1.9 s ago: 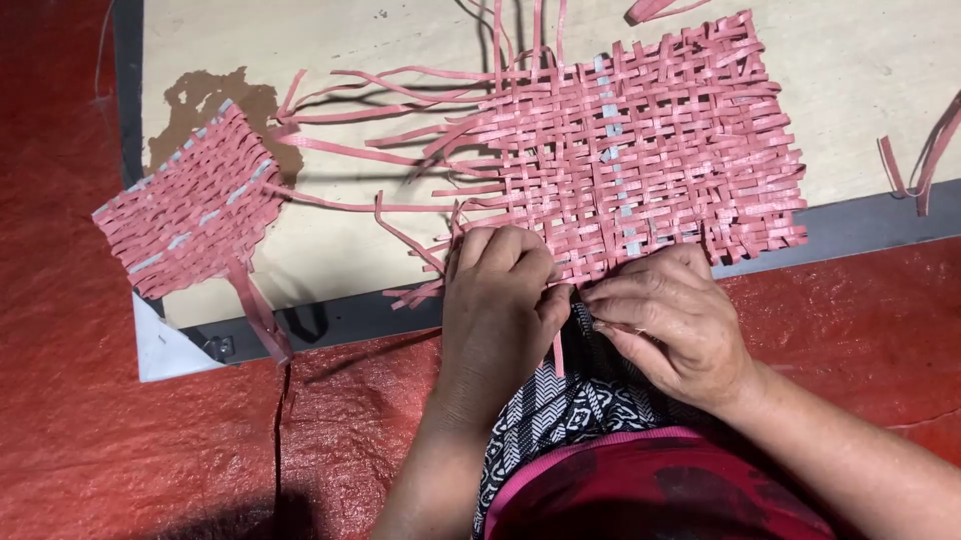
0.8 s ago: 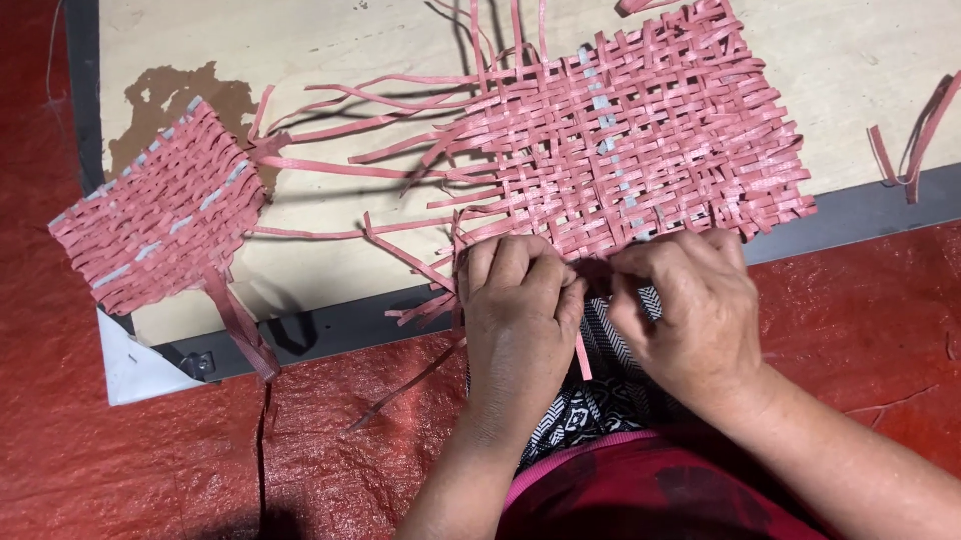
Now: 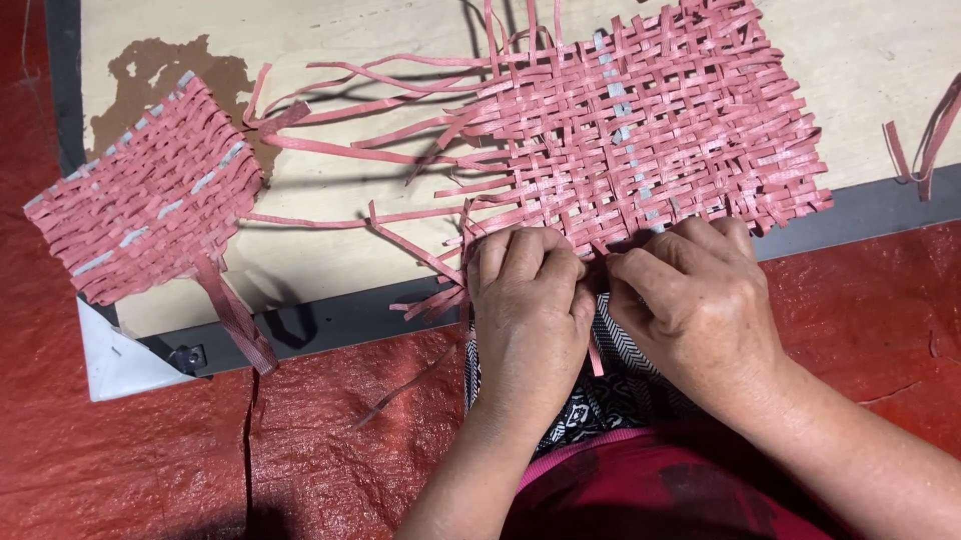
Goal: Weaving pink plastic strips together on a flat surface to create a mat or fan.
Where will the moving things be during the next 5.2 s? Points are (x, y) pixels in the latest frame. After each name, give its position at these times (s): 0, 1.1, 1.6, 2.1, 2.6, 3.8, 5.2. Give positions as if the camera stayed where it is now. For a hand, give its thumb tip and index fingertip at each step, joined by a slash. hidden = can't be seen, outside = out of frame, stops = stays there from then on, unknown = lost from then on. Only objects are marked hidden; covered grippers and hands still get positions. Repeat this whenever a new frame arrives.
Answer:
left hand: (581, 293)/(581, 269) (585, 286)/(576, 286) (589, 284)/(582, 286) (587, 289)/(577, 290) (584, 286)/(577, 283) (584, 286)/(580, 271) (588, 287)/(592, 248)
right hand: (627, 276)/(623, 273) (607, 248)/(605, 243) (634, 287)/(628, 278) (628, 298)/(618, 272) (619, 298)/(618, 278) (623, 280)/(623, 278) (607, 305)/(599, 287)

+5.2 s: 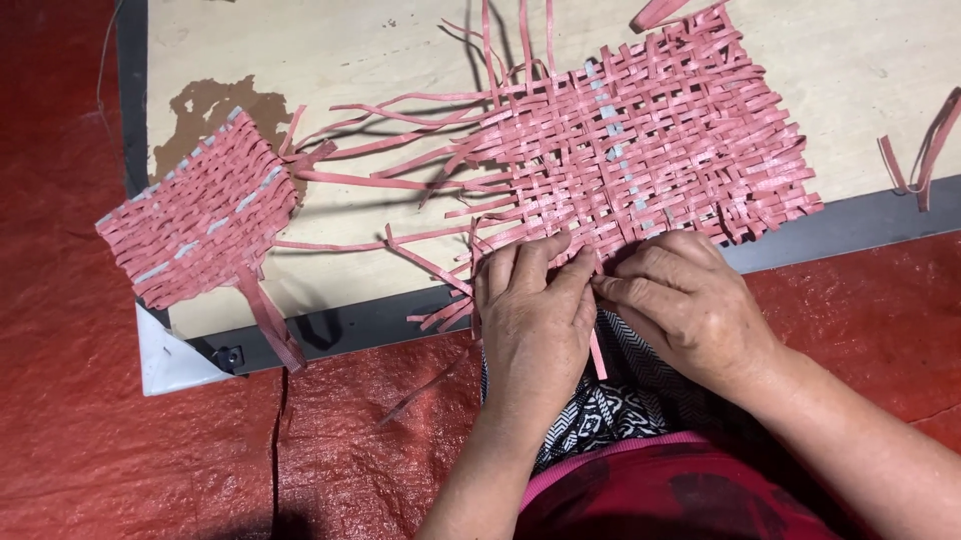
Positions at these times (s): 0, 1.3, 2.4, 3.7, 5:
large unfinished pink woven mat: (634, 147) (642, 148) (644, 146) (661, 145) (661, 150)
left hand: (592, 286)/(595, 251) (587, 291)/(593, 277) (627, 295)/(593, 275) (634, 291)/(597, 283) (648, 314)/(621, 272)
right hand: (610, 304)/(601, 287) (600, 298)/(606, 287) (605, 226)/(580, 233) (603, 211)/(593, 206) (602, 199)/(591, 195)

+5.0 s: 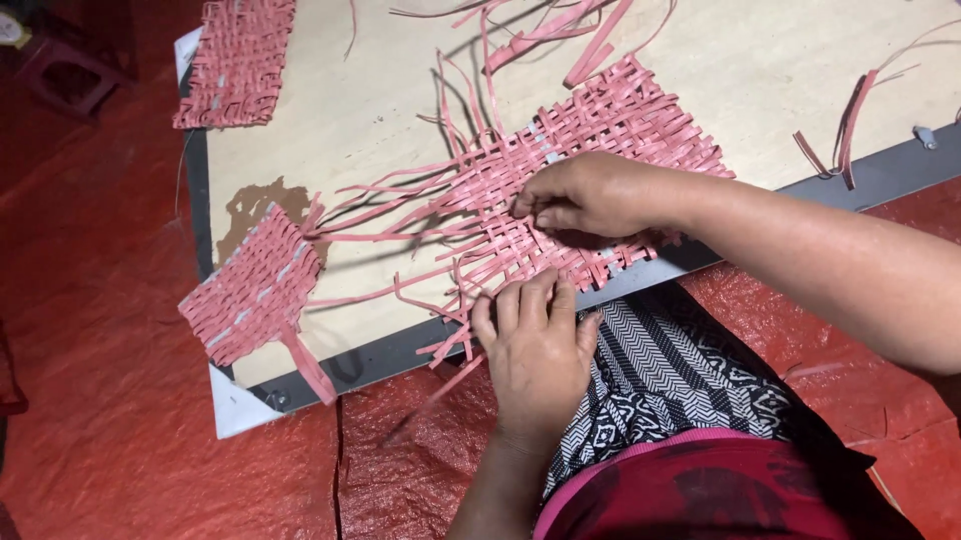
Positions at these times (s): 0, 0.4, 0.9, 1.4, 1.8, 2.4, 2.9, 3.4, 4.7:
large unfinished pink woven mat: (578, 177) (570, 177) (587, 176) (572, 175) (564, 171) (561, 170) (559, 169) (558, 175) (544, 228)
left hand: (597, 309)/(568, 277) (586, 320)/(567, 284) (591, 319)/(568, 292) (599, 317)/(572, 308) (599, 322)/(577, 315) (620, 339)/(584, 323) (617, 331)/(582, 313) (520, 253)/(515, 237) (477, 268)/(479, 265)
right hand: (544, 224)/(538, 222) (537, 212)/(526, 213) (540, 225)/(544, 223) (542, 234)/(547, 209) (531, 250)/(526, 228) (540, 248)/(535, 232) (536, 238)/(538, 230) (538, 248)/(550, 216) (547, 312)/(529, 254)

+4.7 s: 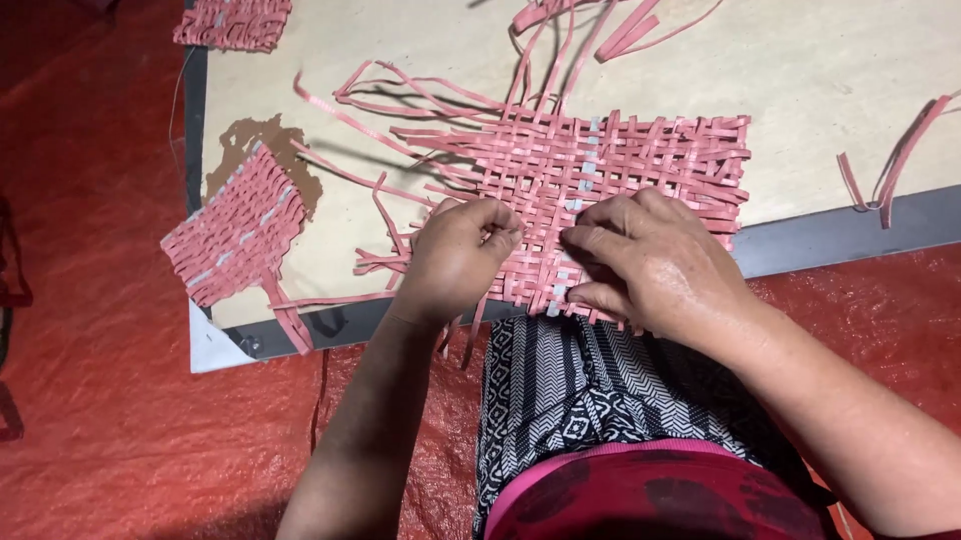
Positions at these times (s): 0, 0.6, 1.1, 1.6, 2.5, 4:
left hand: (510, 239)/(513, 236) (509, 244)/(497, 250) (497, 240)/(484, 258) (506, 229)/(480, 230) (503, 253)/(501, 249) (515, 233)/(497, 224)

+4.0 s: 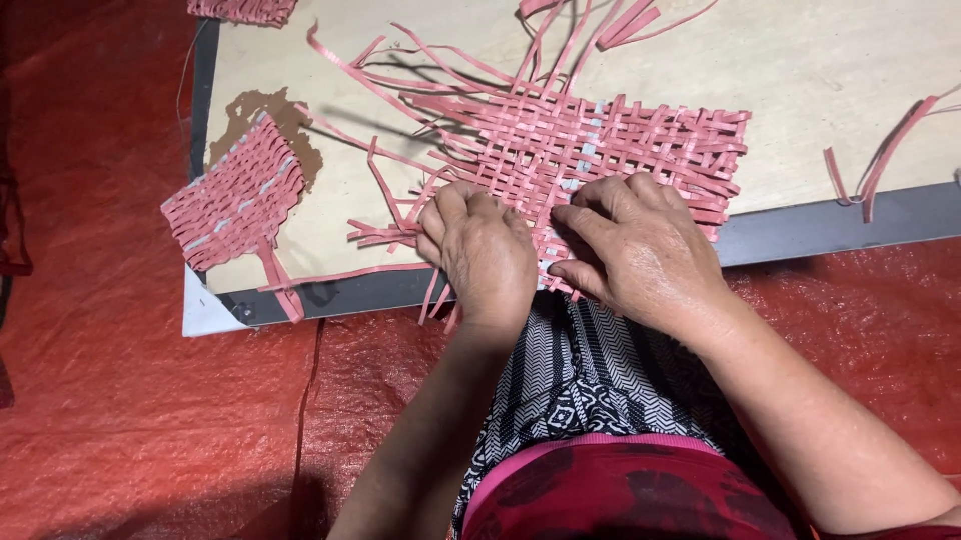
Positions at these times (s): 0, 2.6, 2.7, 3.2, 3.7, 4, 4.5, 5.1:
large unfinished pink woven mat: (592, 189) hidden hidden (612, 155) (568, 65) (719, 69) (626, 207) (636, 216)

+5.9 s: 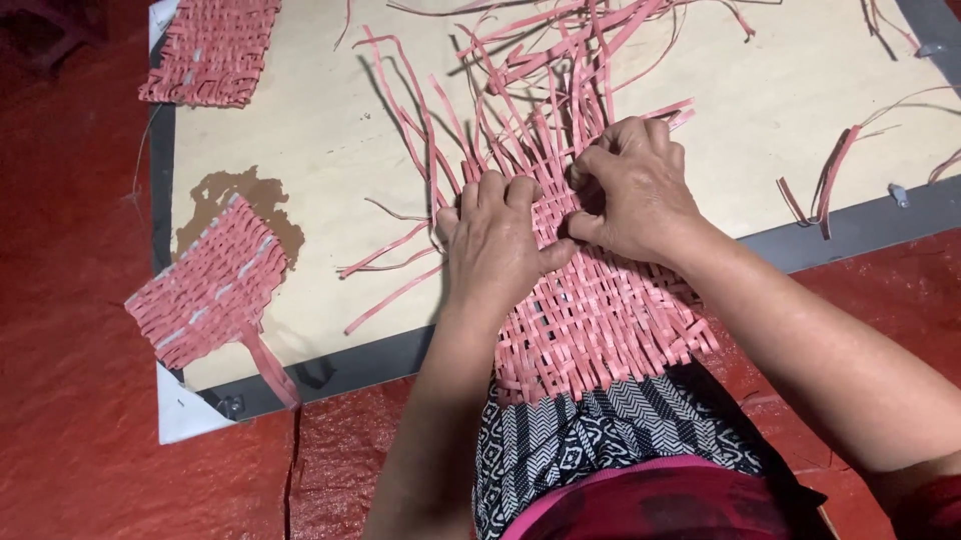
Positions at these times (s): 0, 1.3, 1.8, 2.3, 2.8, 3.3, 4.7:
large unfinished pink woven mat: (578, 262) (585, 264) (583, 269) (581, 261) (561, 265) stops
left hand: (573, 249)/(533, 199) (577, 242)/(512, 192) (567, 246)/(510, 199) (559, 243)/(506, 192) (488, 253)/(451, 215) (494, 246)/(462, 216) (439, 245)/(434, 233)
right hand: (585, 219)/(586, 185) (586, 187)/(582, 166) (560, 209)/(546, 179) (562, 204)/(551, 179) (581, 173)/(561, 137) (579, 181)/(555, 139) (574, 179)/(555, 141)

